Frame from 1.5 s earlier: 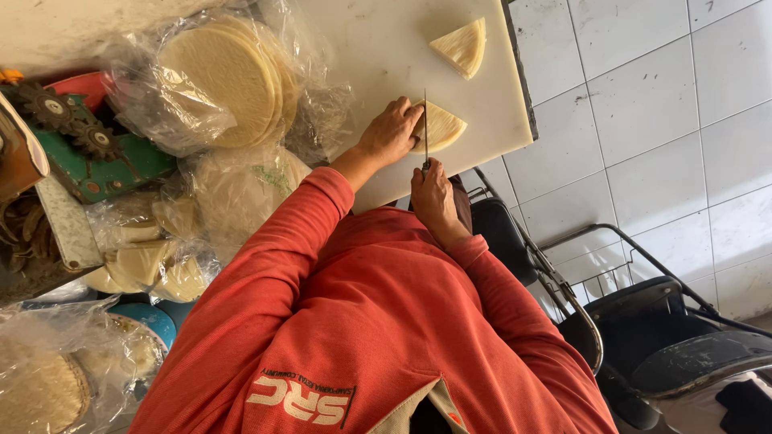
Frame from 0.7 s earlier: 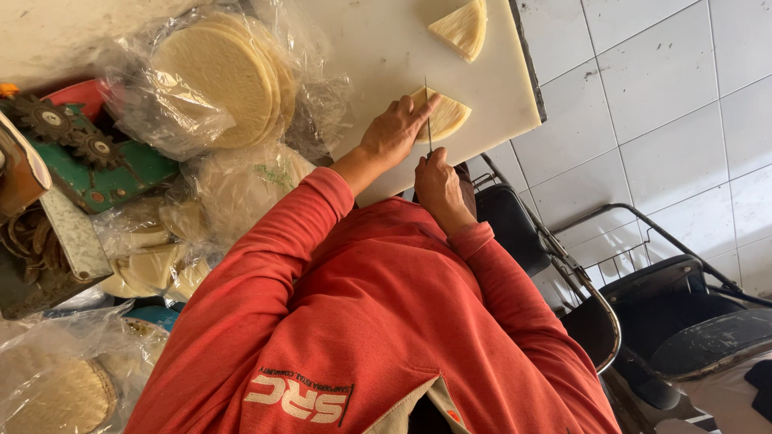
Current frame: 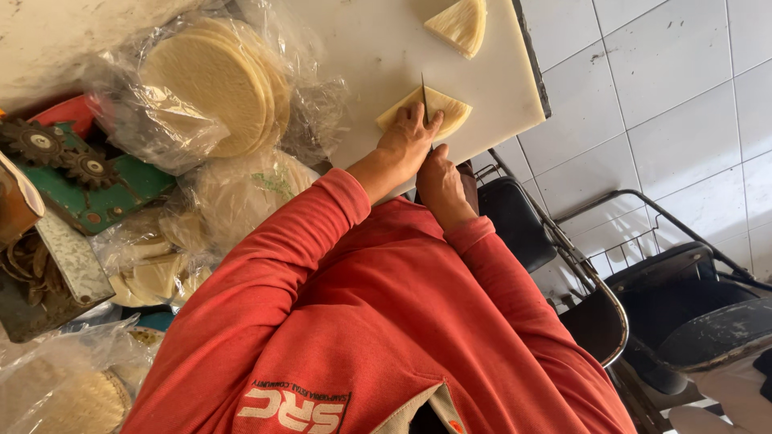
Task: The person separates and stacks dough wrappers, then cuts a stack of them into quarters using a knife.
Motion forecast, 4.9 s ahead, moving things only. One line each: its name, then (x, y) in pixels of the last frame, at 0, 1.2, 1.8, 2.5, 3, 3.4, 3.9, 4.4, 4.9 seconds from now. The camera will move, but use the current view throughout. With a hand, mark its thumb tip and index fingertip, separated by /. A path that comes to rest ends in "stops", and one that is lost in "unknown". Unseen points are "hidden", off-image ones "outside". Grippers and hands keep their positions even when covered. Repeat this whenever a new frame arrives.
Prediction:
kitchen knife with dark handle: (426, 116) (425, 116) (426, 105) (424, 109) (426, 108) (423, 104) (444, 191) (527, 175) (513, 166)
wedge-shaped stack of dough wrappers: (401, 115) (400, 108) (402, 101) (400, 103) (402, 103) (398, 107) (406, 107) (427, 110) (430, 106)
left hand: (415, 148)/(438, 110) (416, 145)/(438, 107) (425, 146)/(440, 100) (422, 149)/(437, 103) (421, 145)/(437, 106) (414, 144)/(437, 111) (416, 140)/(441, 106) (421, 120)/(401, 101) (431, 120)/(411, 105)
right hand: (421, 159)/(436, 156) (421, 165)/(429, 161) (422, 169)/(432, 162) (421, 172)/(431, 168) (423, 169)/(431, 166) (416, 155)/(429, 134) (443, 219)/(457, 222) (512, 198)/(529, 205) (504, 193)/(522, 199)

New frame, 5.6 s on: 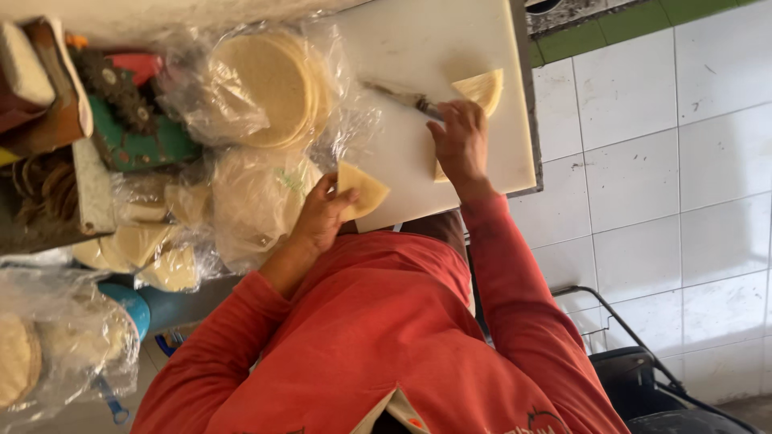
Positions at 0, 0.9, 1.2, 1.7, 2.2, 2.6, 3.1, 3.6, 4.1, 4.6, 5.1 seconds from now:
wedge-shaped stack of dough wrappers: (482, 89) (482, 89) (482, 89) (481, 93) (478, 94) (494, 94) (462, 164) (462, 163) (449, 158) (437, 164) (432, 162)
wedge-shaped stack of dough wrappers: (358, 190) (447, 160) (451, 158) (456, 161) (456, 161) (456, 161) hidden hidden hidden hidden hidden
wedge-shaped stack of dough wrappers: (440, 169) (448, 168) (451, 166) (457, 165) (457, 165) (457, 165) (457, 165) (463, 171) (458, 169) (457, 170) (452, 165)
left hand: (355, 193)/(349, 175) (442, 161)/(435, 154) (447, 161)/(434, 154) (406, 189)/(392, 179) (369, 206)/(363, 203) (383, 191)/(377, 188) (442, 171)/(438, 166) (451, 165)/(451, 153) (458, 172)/(455, 161) (460, 167)/(455, 155) (451, 154)/(433, 143)
right hand: (431, 125)/(440, 108) (458, 164)/(466, 166) (460, 163)/(472, 167) (482, 99)/(503, 97) (482, 95)/(502, 91) (499, 93)/(512, 90) (477, 168)/(480, 165) (467, 177)/(486, 186) (462, 177)/(476, 148) (456, 176)/(470, 157) (451, 165)/(459, 151)

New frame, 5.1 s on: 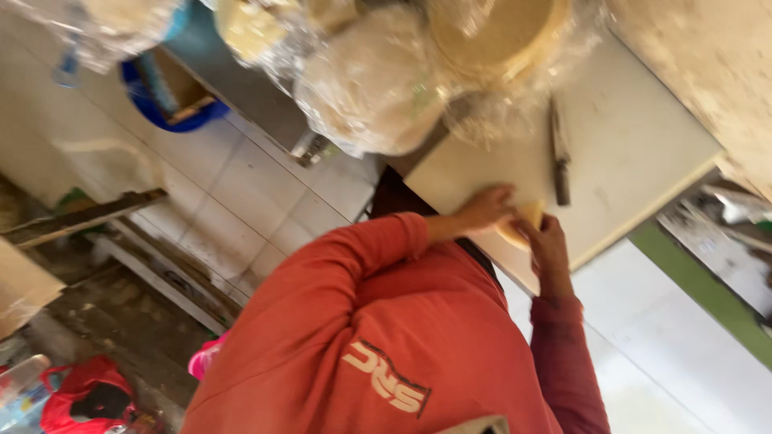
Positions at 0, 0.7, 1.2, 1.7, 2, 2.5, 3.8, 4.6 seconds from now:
wedge-shaped stack of dough wrappers: (521, 223) (490, 200) (424, 145) (409, 139) (362, 136) (345, 108) (281, 79) (309, 82)
clear plastic bag of dough wedges: (332, 12) (332, 12) (332, 12) (332, 12) (332, 12) (332, 12) (318, 74) (326, 68)
whitish plastic bag of wrappers with green print: (369, 82) (369, 82) (369, 82) (361, 86) (346, 82) (327, 88) (353, 84) (353, 84)
left hand: (521, 210)/(515, 184) (485, 205)/(500, 187) (448, 150)/(433, 130) (366, 74)/(354, 64) (335, 109)/(324, 102) (321, 121)/(312, 88) (341, 155)/(345, 122) (329, 151)/(320, 119)
right hand: (515, 218)/(525, 212) (623, 202)/(536, 180) (441, 174)/(451, 145) (434, 156)/(430, 133) (394, 142)/(382, 126) (370, 109)/(367, 94) (319, 111)/(310, 83) (336, 91)/(346, 69)

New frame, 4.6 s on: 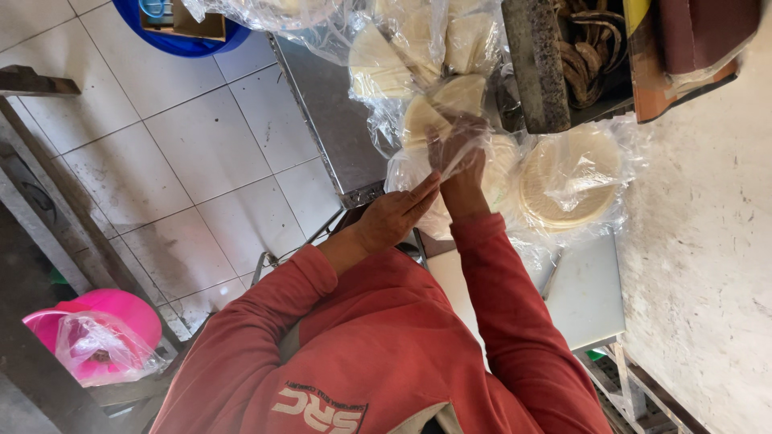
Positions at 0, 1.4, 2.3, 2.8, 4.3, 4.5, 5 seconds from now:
clear plastic bag of dough wedges: (444, 118) (449, 101) (464, 85) (456, 89) (445, 204) (446, 214) (479, 231)
whitish plastic bag of wrappers with green print: (485, 178) (455, 183) (461, 167) (459, 184) stops
left hand: (419, 206)/(439, 186) (439, 160)/(485, 122) (441, 131)/(465, 111) (462, 142)/(476, 131) (432, 198)/(446, 182) (443, 212)/(447, 188) (474, 219)/(480, 213)
right hand: (431, 135)/(450, 121) (483, 147)/(473, 160) (517, 192)/(502, 188) (421, 146)/(443, 114) (543, 265)/(524, 261) (496, 301)/(592, 303) (497, 264)/(501, 224)

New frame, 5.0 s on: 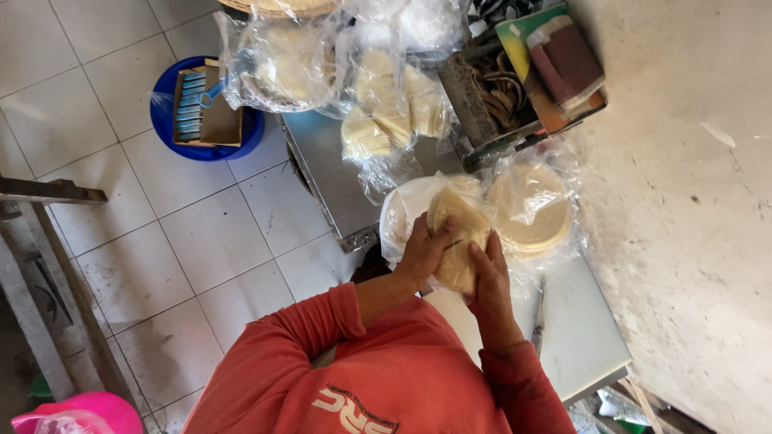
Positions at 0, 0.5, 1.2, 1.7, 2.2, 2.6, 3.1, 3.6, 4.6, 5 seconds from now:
clear plastic bag of dough wedges: (458, 236) (422, 240) (403, 149) (416, 134) (406, 132) (424, 137) stops
whitish plastic bag of wrappers with green print: (416, 215) (416, 215) (416, 215) (416, 215) (416, 215) (416, 215) (416, 215) (456, 205) (456, 218) (476, 213)
stack of round wrappers in clear plastic: (531, 209) (531, 209) (531, 209) (531, 209) (531, 209) (531, 209) (531, 209) (531, 209) (546, 201) (560, 201)
left hand: (452, 220)/(457, 222) (358, 205)/(415, 223) (416, 139)/(412, 114) (451, 169)/(463, 145) (450, 181)/(461, 152) (470, 200)/(478, 178) (495, 230)/(529, 213) (439, 243)/(443, 188) (441, 222)/(390, 217) (454, 225)/(420, 217)
right hand: (474, 245)/(474, 218) (436, 250)/(428, 216) (446, 245)/(454, 225) (470, 323)/(491, 315) (466, 348)/(483, 340) (456, 385)/(472, 379) (437, 422)/(453, 409) (482, 360)/(492, 358) (555, 221)/(549, 218) (569, 231)/(563, 222)

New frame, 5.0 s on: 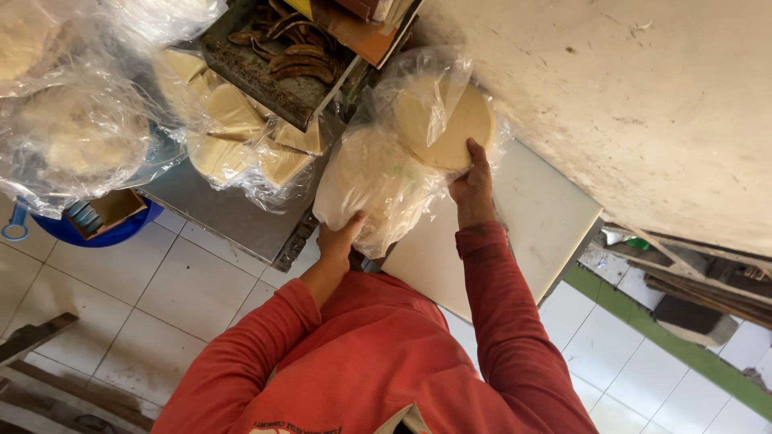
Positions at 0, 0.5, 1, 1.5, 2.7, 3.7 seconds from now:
whitish plastic bag of wrappers with green print: (374, 188) (372, 167) (407, 151) (411, 155) (475, 213) (475, 213)
stack of round wrappers in clear plastic: (443, 121) (426, 113) (429, 101) (436, 106) (515, 168) (515, 168)
left hand: (364, 212)/(337, 219) (373, 197)/(347, 193) (403, 145)/(383, 141) (390, 141)/(392, 143) (408, 300)/(406, 269) (406, 302)/(414, 281)
right hand: (471, 141)/(464, 133) (448, 125)/(445, 117) (446, 140)/(445, 135) (451, 135)/(453, 134) (498, 276)/(538, 270) (439, 283)/(457, 256)

